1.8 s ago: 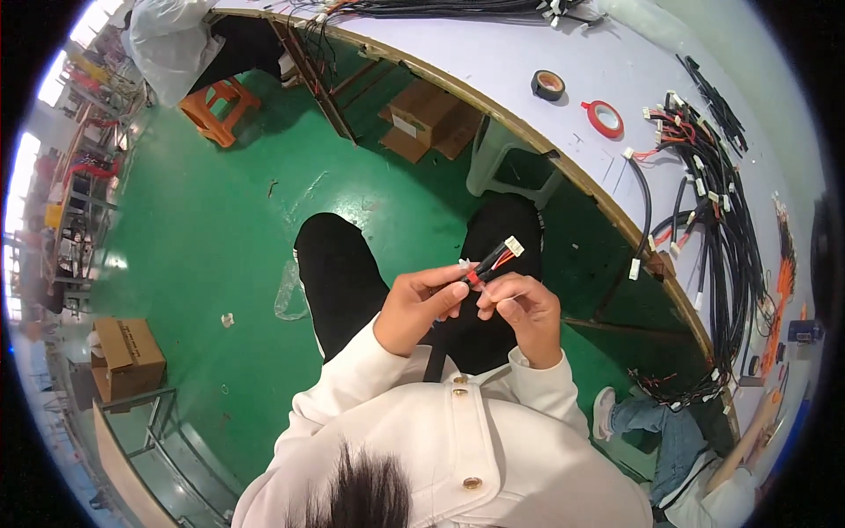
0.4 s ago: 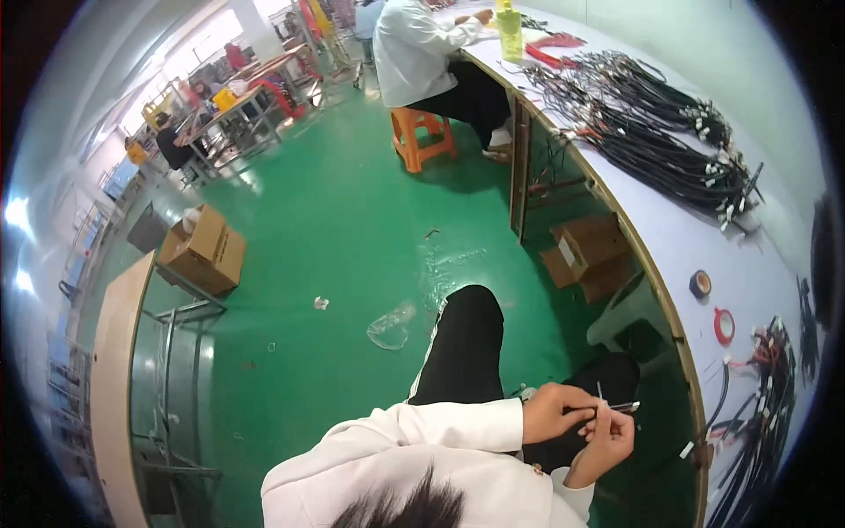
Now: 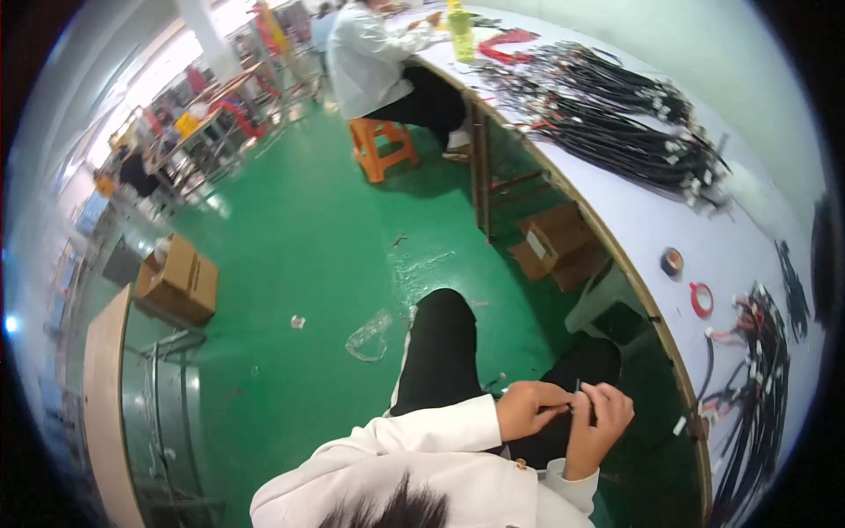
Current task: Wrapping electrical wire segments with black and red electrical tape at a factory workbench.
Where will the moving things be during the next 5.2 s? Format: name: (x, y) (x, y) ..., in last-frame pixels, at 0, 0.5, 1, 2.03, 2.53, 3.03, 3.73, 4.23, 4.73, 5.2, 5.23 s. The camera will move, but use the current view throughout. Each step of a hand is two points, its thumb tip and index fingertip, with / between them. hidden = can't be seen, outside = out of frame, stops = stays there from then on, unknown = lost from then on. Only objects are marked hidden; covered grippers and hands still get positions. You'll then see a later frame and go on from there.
black wire harness with white connectors: (570, 407) (560, 432) (581, 446) (592, 459) (597, 465) stops
left hand: (558, 411)/(570, 402) (559, 431)/(570, 424) (578, 445)/(583, 442) (585, 447)/(594, 450) (594, 459)/(598, 461) (600, 469)/(599, 469) (603, 462)/(607, 461) stops
right hand: (587, 396)/(592, 397) (582, 419)/(581, 424) (595, 441)/(594, 441) (616, 452)/(611, 456) (619, 458)/(614, 457) (615, 456)/(610, 456) (625, 452)/(625, 451) (621, 455)/(618, 450) (615, 457)/(614, 450) stops

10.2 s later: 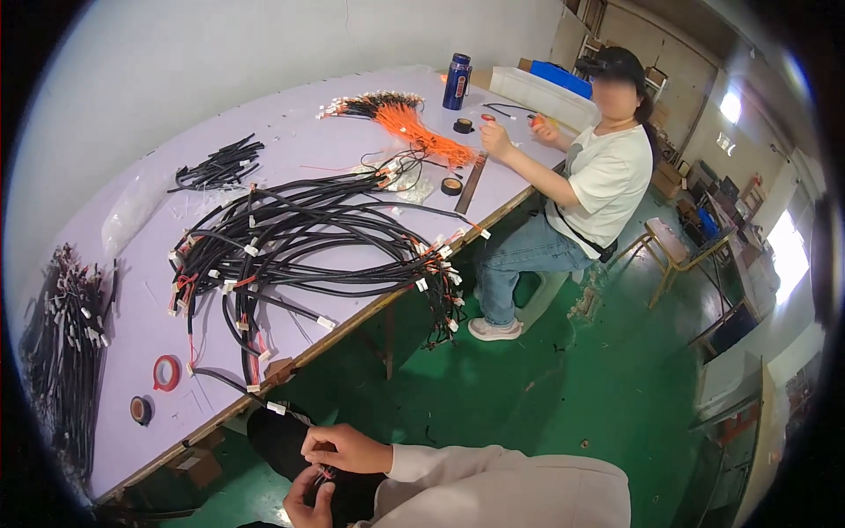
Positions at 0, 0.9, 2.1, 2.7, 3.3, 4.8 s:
black wire harness with white connectors: (325, 474) (330, 479) (331, 479) (302, 496) hidden (313, 498)
left hand: (325, 482)/(322, 472) (331, 487)/(323, 475) (331, 489)/(323, 477) (314, 492)/(301, 481) (298, 523)/(285, 514) (306, 508)/(299, 494)
right hand: (311, 458)/(311, 455) (312, 462)/(312, 461) (311, 463)/(308, 461) outside unknown

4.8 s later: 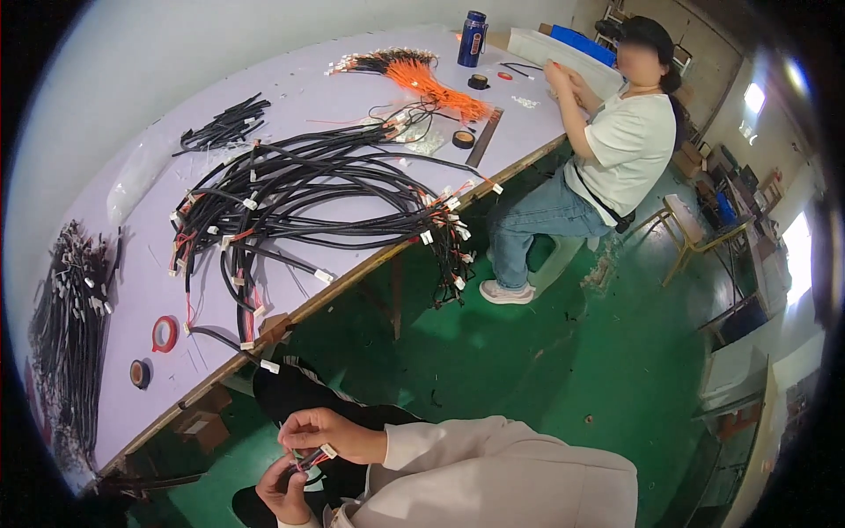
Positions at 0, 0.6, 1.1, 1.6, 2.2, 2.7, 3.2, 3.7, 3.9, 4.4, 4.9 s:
black wire harness with white connectors: (306, 462) (312, 458) (312, 458) (312, 456) (317, 430) (318, 442) (322, 447) (260, 426) (238, 481) (286, 460) (294, 470)
left hand: (300, 473)/(293, 458) (304, 469)/(294, 454) (304, 468)/(295, 452) (305, 467)/(296, 451) (316, 446)/(304, 424) (324, 452)/(310, 435) (332, 458)/(320, 449) (269, 454)/(234, 430) (153, 479)/(129, 468) outside (287, 486)/(284, 474)
right hand: (287, 441)/(286, 443) (290, 437)/(286, 438) (290, 433)/(287, 434) (292, 429)/(287, 431) (304, 403)/(300, 405) (296, 411)/(298, 411) (291, 427)/(297, 424) (280, 423)/(265, 437) (293, 491)/(275, 483) (308, 439)/(299, 429) (309, 470)/(305, 461)

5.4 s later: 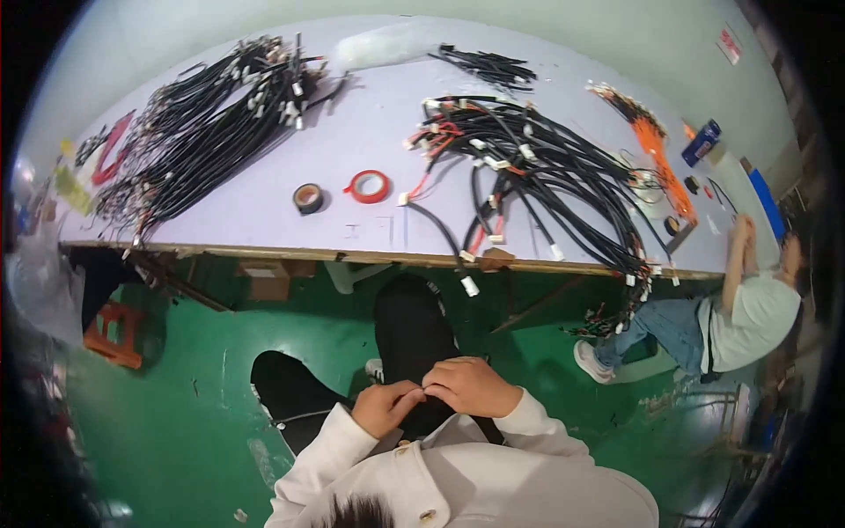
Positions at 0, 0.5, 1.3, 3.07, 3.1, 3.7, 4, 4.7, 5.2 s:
black wire harness with white connectors: (420, 391) (411, 364) (401, 363) (406, 396) (407, 396) (392, 385) (404, 382) (395, 388) (398, 386)
black electrical tape roll: (308, 198) (308, 198) (308, 198) (416, 393) (417, 392) (412, 396) (426, 395) (417, 394) (389, 366)
left hand: (416, 395)/(416, 396) (402, 372)/(419, 375) (395, 373)/(413, 363) (401, 399)/(390, 354) (402, 399)/(390, 354) (387, 389)/(373, 360) (393, 391)/(387, 390) (390, 392)/(374, 399) (393, 396)/(378, 398)
right hand: (432, 391)/(432, 387) (453, 337)/(451, 327) (334, 211)/(325, 189) (420, 413)/(408, 379) (421, 414)/(409, 380) (414, 415)/(400, 380) (430, 403)/(414, 388) (410, 409)/(393, 381) (442, 401)/(420, 405)

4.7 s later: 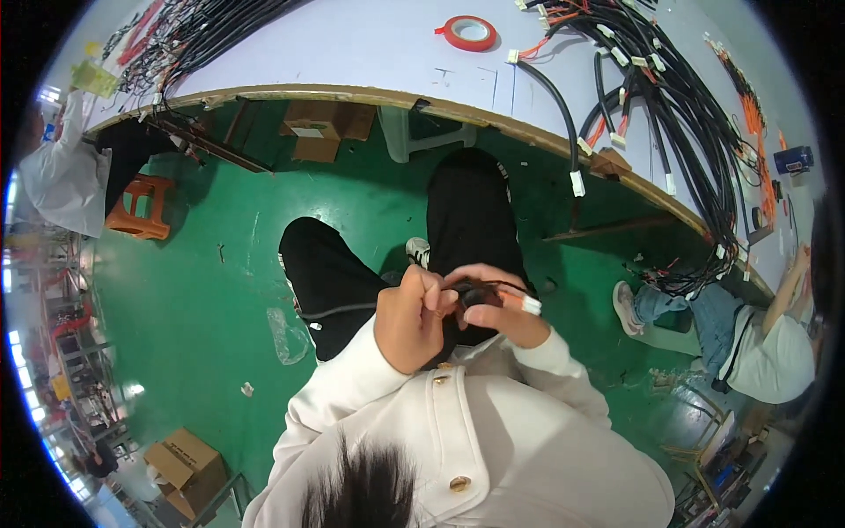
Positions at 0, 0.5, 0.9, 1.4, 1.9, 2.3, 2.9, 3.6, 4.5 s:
black wire harness with white connectors: (457, 288) (459, 285) (463, 296) (472, 287) (464, 295) (465, 285) (460, 310) (383, 283) (240, 313)
black electrical tape roll: (478, 300) (455, 258) (478, 301) (475, 257) (479, 278) (480, 297) (491, 283) hidden hidden
left hand: (448, 291)/(429, 298) (450, 296)/(431, 296) (456, 302)/(433, 299) (454, 302)/(467, 286) (459, 296)/(463, 312) (458, 291)/(460, 290) (457, 306)/(465, 301) (368, 292)/(374, 281) (236, 331)/(241, 321)
right hand: (467, 317)/(452, 276) (511, 319)/(482, 316) (471, 321)/(458, 275) (560, 270)/(506, 277) (479, 307)/(480, 254) (477, 316)/(473, 278) (507, 334)/(489, 337) (381, 293)/(376, 271) (376, 348)/(384, 357)

